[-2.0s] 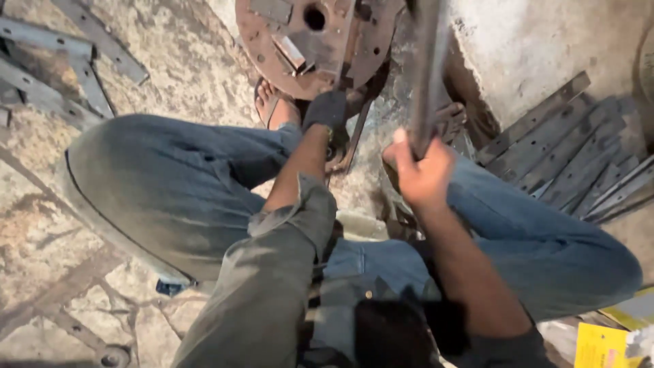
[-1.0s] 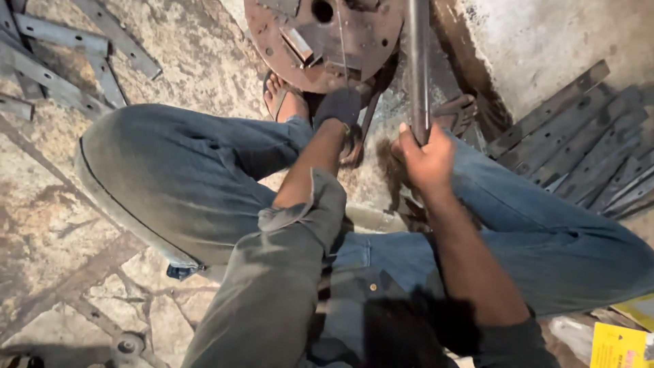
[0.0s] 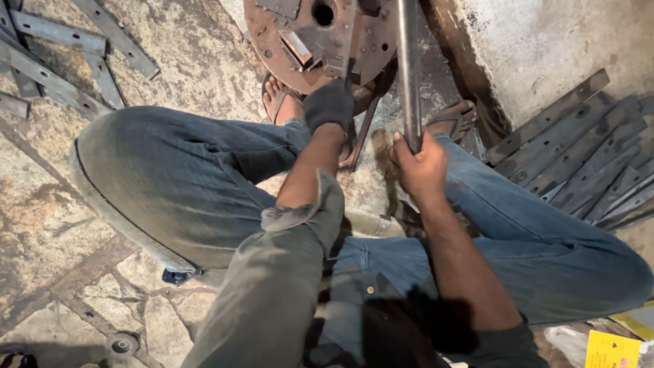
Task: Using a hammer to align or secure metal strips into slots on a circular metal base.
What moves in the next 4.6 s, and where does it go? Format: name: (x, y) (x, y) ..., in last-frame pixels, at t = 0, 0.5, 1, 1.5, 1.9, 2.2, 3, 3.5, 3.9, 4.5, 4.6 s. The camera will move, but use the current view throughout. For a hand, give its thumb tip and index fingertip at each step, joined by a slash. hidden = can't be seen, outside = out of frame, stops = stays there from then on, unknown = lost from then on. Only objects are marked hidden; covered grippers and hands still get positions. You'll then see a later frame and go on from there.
long metal-handled hammer: (409, 63) (417, 61) (458, 42) (374, 56) (496, 63) (537, 70) (576, 89) stops
flat grey metal strip with holes: (352, 37) (357, 36) (359, 25) (360, 48) (356, 43) (356, 39) (553, 89) (516, 67) (511, 66) (561, 87) (564, 88)
narrow rusty metal bar: (368, 121) (368, 121) (368, 121) (368, 121) (368, 121) (368, 121) (368, 121) (391, 111) (411, 103) (502, 72) (510, 75)
left hand: (350, 79)/(341, 90) (351, 79)/(344, 87) (346, 90)/(341, 98) (351, 93)/(343, 99) (357, 90)/(346, 97) (364, 89)/(352, 95) (457, 117)/(444, 141) (401, 119)/(387, 106) (420, 122)/(403, 122) (545, 55)/(547, 55) (556, 54)/(554, 60)
right hand: (396, 136)/(402, 141) (397, 133)/(403, 134) (403, 128)/(409, 133) (383, 142)/(394, 136) (466, 101)/(482, 110) (516, 115)/(537, 114) (561, 102)/(521, 79) (500, 97)/(487, 100) (492, 98)/(491, 97) (545, 105)/(541, 110) (547, 103)/(543, 108)

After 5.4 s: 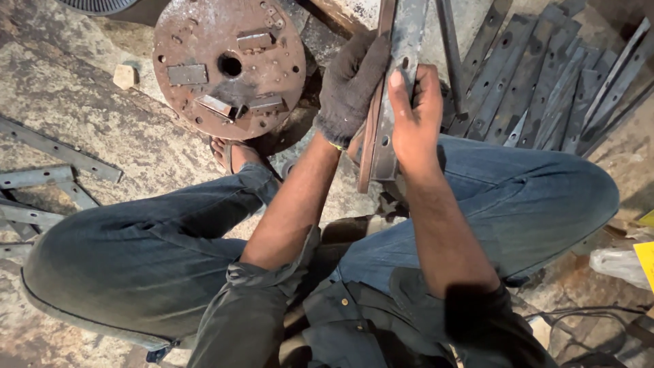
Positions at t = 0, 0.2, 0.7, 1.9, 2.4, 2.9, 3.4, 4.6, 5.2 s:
narrow rusty metal bar: (380, 70) (382, 70) (383, 70) (381, 75) (381, 74) (381, 72) (380, 73) (366, 71) (380, 74)
left hand: (382, 50)/(383, 37) (382, 49)/(387, 46) (383, 51)/(386, 39) (384, 52)/(384, 43) (382, 56)/(384, 36) (380, 48)/(386, 44) (378, 52)/(384, 34) (366, 48)/(371, 42) (378, 49)/(385, 46)
right hand: (397, 76)/(400, 79) (397, 76)/(400, 78) (398, 75)/(399, 80) (397, 77)/(399, 78) (400, 75)/(401, 79) (411, 70)/(402, 79) (406, 71)/(401, 82) (396, 75)/(396, 81) (401, 72)/(399, 76)

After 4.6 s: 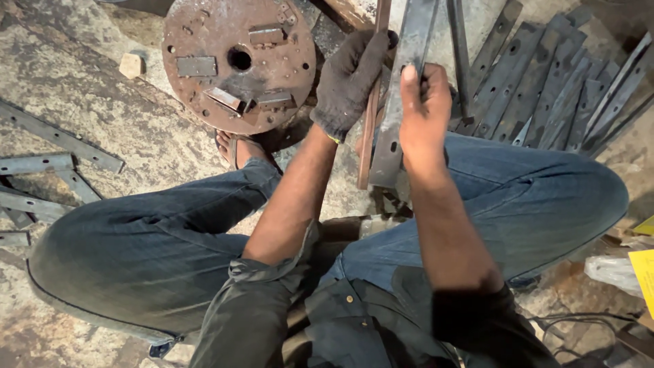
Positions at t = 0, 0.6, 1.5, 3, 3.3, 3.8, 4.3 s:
flat grey metal strip with holes: (411, 59) (416, 57) (418, 58) (424, 53) (399, 59) (406, 62) (414, 60)
narrow rusty metal bar: (377, 67) (392, 71) (394, 72) (371, 64) (375, 62) (385, 66) (392, 67)
left hand: (381, 44)/(386, 38) (394, 45)/(399, 42) (398, 47)/(402, 39) (375, 28)/(387, 29) (378, 28)/(387, 27) (388, 38)/(393, 34) (396, 46)/(400, 38)
right hand: (409, 73)/(408, 78) (414, 70)/(412, 74) (417, 69)/(413, 74) (434, 64)/(437, 37) (401, 79)/(398, 66) (409, 73)/(407, 66) (414, 71)/(410, 66)

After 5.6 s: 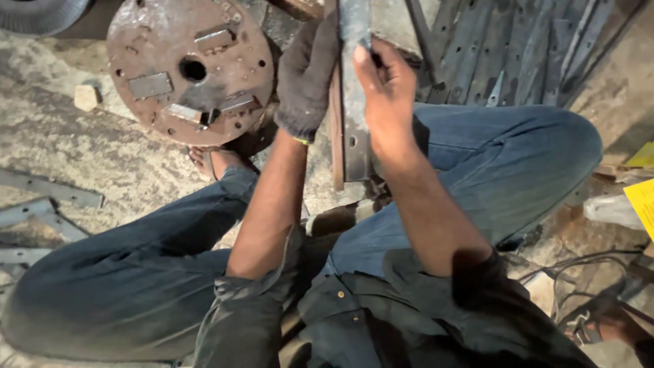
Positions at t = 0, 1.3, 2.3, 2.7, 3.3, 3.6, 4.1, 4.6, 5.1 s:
flat grey metal strip with holes: (355, 49) (349, 68) (350, 65) (351, 67) (349, 70) (348, 71) (352, 72) (348, 73) (347, 75)
narrow rusty metal bar: (335, 67) (337, 82) (336, 75) (336, 75) (329, 78) (327, 80) (336, 82) stops
left hand: (329, 32)/(340, 27) (329, 47)/(337, 51) (320, 41)/(333, 43) (319, 43)/(335, 51) (321, 39)/(333, 51) (321, 43)/(330, 53) (329, 48)/(335, 55) (330, 56)/(336, 45) (331, 61)/(337, 48)

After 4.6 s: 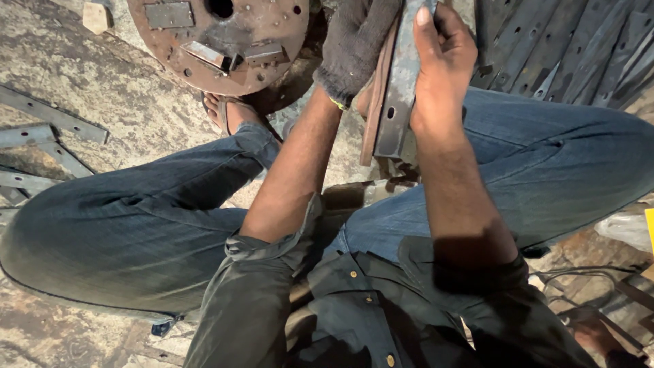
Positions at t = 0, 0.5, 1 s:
flat grey metal strip with holes: (408, 33) (406, 35) (390, 40)
narrow rusty metal bar: (388, 43) (387, 45) (357, 70)
left hand: (390, 9)/outside (388, 16)/(397, 2) (360, 65)/(349, 71)
right hand: (421, 17)/(418, 4) (420, 20)/(417, 5) (397, 33)/(399, 23)

